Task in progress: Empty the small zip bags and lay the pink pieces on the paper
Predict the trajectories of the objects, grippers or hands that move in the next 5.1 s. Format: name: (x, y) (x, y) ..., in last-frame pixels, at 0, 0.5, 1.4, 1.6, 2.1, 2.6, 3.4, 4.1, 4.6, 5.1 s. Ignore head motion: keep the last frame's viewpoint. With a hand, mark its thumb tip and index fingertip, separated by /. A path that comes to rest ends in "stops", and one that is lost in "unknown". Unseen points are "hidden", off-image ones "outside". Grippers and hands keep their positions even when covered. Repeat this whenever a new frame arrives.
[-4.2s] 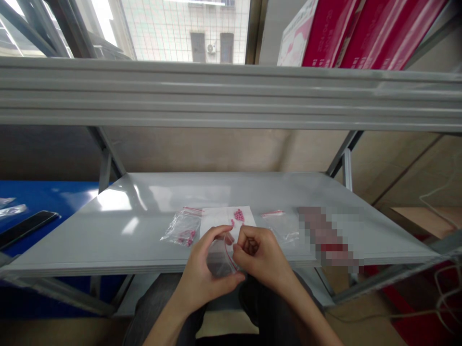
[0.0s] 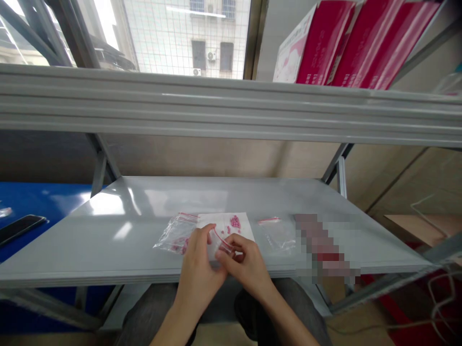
small clear zip bag with red strip: (216, 244) (230, 264) (229, 274) (232, 274) (231, 268) (230, 301) (229, 202) (225, 205) stops
left hand: (221, 254)/(217, 229) (221, 254)/(221, 258) (228, 264)/(229, 272) (224, 262)/(224, 271) (218, 256)/(218, 266) (213, 284)/(214, 294) (219, 199)/(216, 189) (205, 237)/(211, 235) (208, 279)/(215, 268) (179, 237)/(182, 237)
right hand: (219, 252)/(224, 253) (236, 262)/(240, 265) (237, 264)/(236, 267) (239, 262)/(237, 265) (236, 255)/(237, 257) (232, 299)/(233, 273) (238, 196)/(239, 199) (253, 245)/(240, 236) (252, 274)/(242, 261) (181, 264)/(180, 239)

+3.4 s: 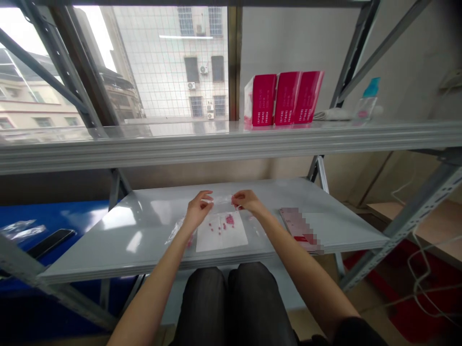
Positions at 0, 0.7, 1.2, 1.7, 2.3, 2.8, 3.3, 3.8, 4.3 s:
small clear zip bag with red strip: (177, 233) (177, 233) (177, 233) (186, 228) (216, 254) (218, 281) (224, 279) (217, 290) (219, 273)
left hand: (214, 201)/(212, 194) (205, 232)/(209, 230) (208, 262)/(214, 254) (185, 234)/(188, 234) (202, 265)/(213, 260) (200, 278)/(205, 282) (208, 281)/(209, 276) (222, 281)/(224, 303) (226, 294)/(217, 273)
right hand: (229, 197)/(230, 200) (241, 234)/(232, 229) (242, 256)/(235, 248) (188, 252)/(186, 235) (234, 256)/(236, 267) (227, 300)/(230, 299) (230, 285)/(237, 295) (218, 289)/(226, 303) (228, 281)/(232, 289)

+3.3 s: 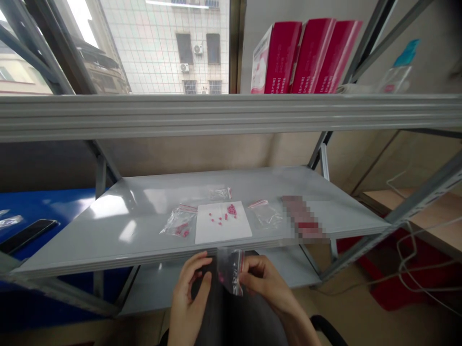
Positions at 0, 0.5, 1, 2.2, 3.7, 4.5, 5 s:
small clear zip bag with red strip: (230, 270) (223, 284) (224, 262) (210, 290) (206, 205) (221, 225) (227, 254)
left hand: (210, 271)/(211, 265) (226, 272)/(229, 293) (230, 285)/(220, 263) (215, 258)/(224, 260) (211, 216)/(217, 205) (226, 232)/(220, 212) (221, 237)/(221, 241)
right hand: (236, 275)/(243, 284) (223, 281)/(232, 294) (232, 270)/(237, 278) (220, 274)/(219, 274) (224, 226)/(221, 228) (221, 227)/(222, 224) (229, 242)/(229, 252)

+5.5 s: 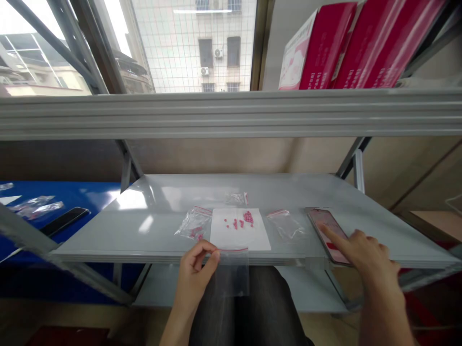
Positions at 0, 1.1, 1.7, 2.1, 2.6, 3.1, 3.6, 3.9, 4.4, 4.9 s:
small clear zip bag with red strip: (232, 272) (240, 284) (242, 293) (245, 295) (244, 289) (241, 288) (237, 195) (239, 194) (235, 200) (235, 200)
small clear zip bag with red strip: (194, 222) (194, 222) (194, 222) (194, 222) (194, 222) (194, 222) (194, 222) (194, 222) (194, 222) (210, 249)
left hand: (219, 249)/(217, 260) (236, 265)/(238, 275) (233, 271)/(234, 284) (234, 275)/(235, 275) (229, 268)/(234, 281) (243, 256)/(245, 249) (230, 184)/(228, 180) (235, 189)/(234, 185) (201, 201)/(203, 195) (186, 239)/(194, 233)

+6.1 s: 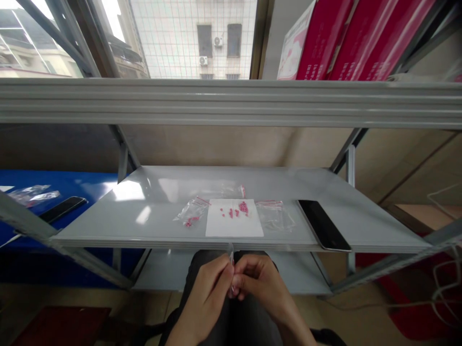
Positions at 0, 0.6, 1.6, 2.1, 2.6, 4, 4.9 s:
small clear zip bag with red strip: (232, 272) (237, 263) (237, 271) (235, 266) (227, 291) (207, 240) (222, 199)
left hand: (235, 264)/(234, 287) (239, 284)/(228, 262) (244, 288)/(236, 253) (238, 273)/(235, 253) (234, 288)/(243, 271) (206, 233)/(205, 216) (217, 206)/(225, 200)
right hand: (228, 278)/(234, 282) (242, 270)/(245, 276) (244, 263)/(248, 273) (237, 270)/(230, 273) (244, 278)/(241, 299) (242, 270)/(240, 275) (238, 232)/(234, 226)

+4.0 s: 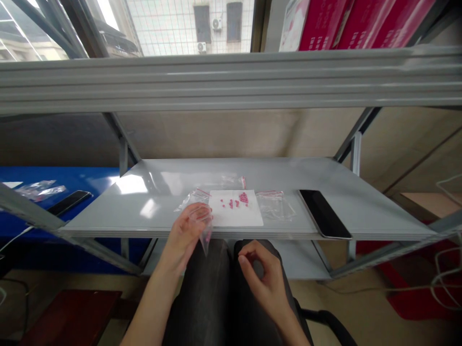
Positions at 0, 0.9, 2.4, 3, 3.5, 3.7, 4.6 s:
small clear zip bag with red strip: (203, 229) (220, 191) (221, 188) (220, 184) (234, 225) (241, 242) (238, 254)
left hand: (204, 223)/(204, 207) (217, 197)/(225, 191) (220, 187)/(228, 191) (218, 184)/(228, 183) (244, 235)/(227, 203) (230, 228)/(232, 227) (234, 246)/(236, 253)
right hand: (241, 257)/(239, 262) (238, 222)/(234, 217) (237, 222)/(232, 219) (239, 221)/(234, 218) (243, 220)/(243, 229) (246, 227)/(249, 237) (246, 246)/(243, 247)

